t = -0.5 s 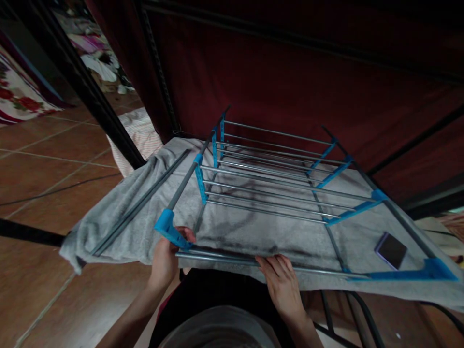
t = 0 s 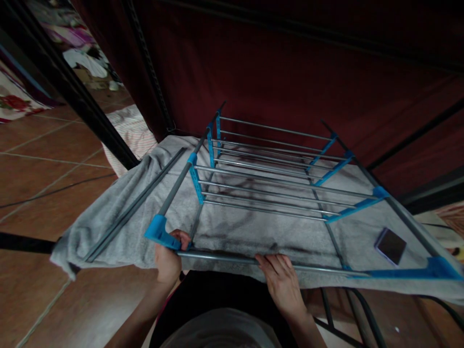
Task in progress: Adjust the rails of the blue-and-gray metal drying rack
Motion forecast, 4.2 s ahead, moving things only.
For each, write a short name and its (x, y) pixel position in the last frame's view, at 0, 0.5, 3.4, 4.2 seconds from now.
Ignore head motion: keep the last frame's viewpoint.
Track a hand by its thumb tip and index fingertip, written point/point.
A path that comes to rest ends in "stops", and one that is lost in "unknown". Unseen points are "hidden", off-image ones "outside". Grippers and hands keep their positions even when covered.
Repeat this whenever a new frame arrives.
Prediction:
blue-and-gray metal drying rack: (261, 190) (262, 191) (271, 183) (272, 181)
right hand: (264, 267)/(255, 257) (196, 266)/(191, 247) (231, 181)/(232, 176) (231, 178)/(233, 176)

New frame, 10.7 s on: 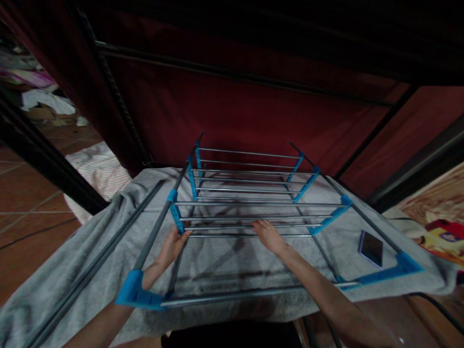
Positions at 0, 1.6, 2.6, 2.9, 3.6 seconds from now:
left hand: (191, 230)/(188, 226) (191, 223)/(188, 215) unknown
right hand: (254, 230)/(251, 227) (243, 223)/(236, 216) (238, 222)/(238, 220) stops

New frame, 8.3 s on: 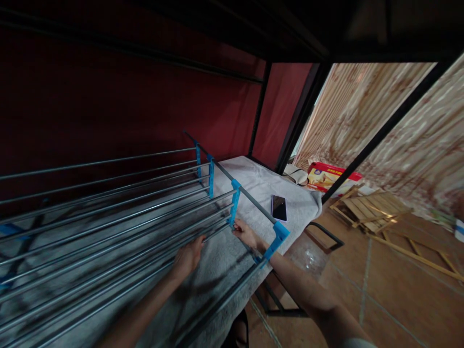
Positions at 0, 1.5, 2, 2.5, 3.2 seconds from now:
blue-and-gray metal drying rack: (141, 227) (117, 254) (39, 301) (114, 254) (111, 258)
left hand: (201, 245)/(205, 240) (205, 270)/(215, 268) unknown
right hand: (230, 230)/(228, 226) (245, 222)/(244, 225) (242, 267)/(232, 253) outside outside

